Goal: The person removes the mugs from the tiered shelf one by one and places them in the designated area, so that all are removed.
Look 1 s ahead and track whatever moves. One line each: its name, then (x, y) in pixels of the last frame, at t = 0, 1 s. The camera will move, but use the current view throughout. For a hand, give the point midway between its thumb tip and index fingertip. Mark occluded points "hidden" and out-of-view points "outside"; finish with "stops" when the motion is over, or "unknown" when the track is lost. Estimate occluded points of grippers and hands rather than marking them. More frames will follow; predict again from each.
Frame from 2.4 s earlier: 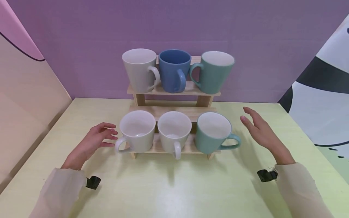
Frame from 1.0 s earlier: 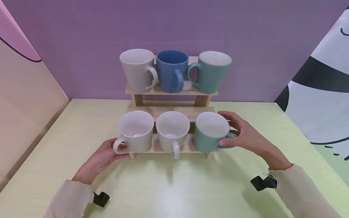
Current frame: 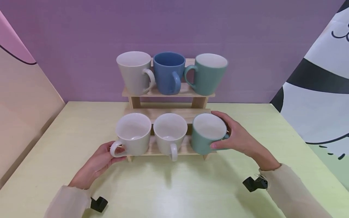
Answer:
teal mug: (208, 134) (218, 135)
right hand: (216, 127) (224, 129)

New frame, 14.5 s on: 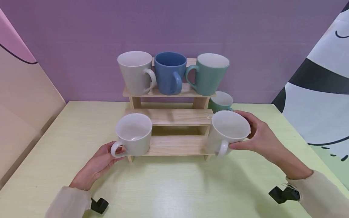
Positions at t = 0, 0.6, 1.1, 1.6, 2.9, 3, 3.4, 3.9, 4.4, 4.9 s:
white mug: (227, 133) (239, 132) (236, 130) (231, 128) (230, 122) stops
right hand: (235, 128) (246, 127) (244, 126) (238, 124) (237, 118) (236, 119) (235, 119) (238, 115) (237, 106) (231, 92)

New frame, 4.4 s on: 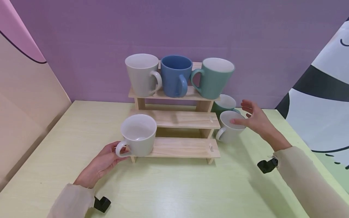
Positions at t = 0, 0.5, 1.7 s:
right hand: (241, 110) (235, 96) (225, 76)

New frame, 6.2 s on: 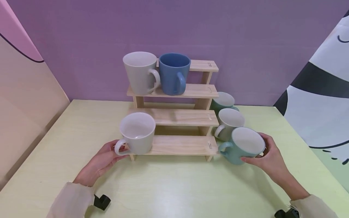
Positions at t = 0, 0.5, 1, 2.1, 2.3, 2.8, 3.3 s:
right hand: (253, 144) (254, 146) (252, 147) (250, 124) (244, 116) (231, 103) (219, 91)

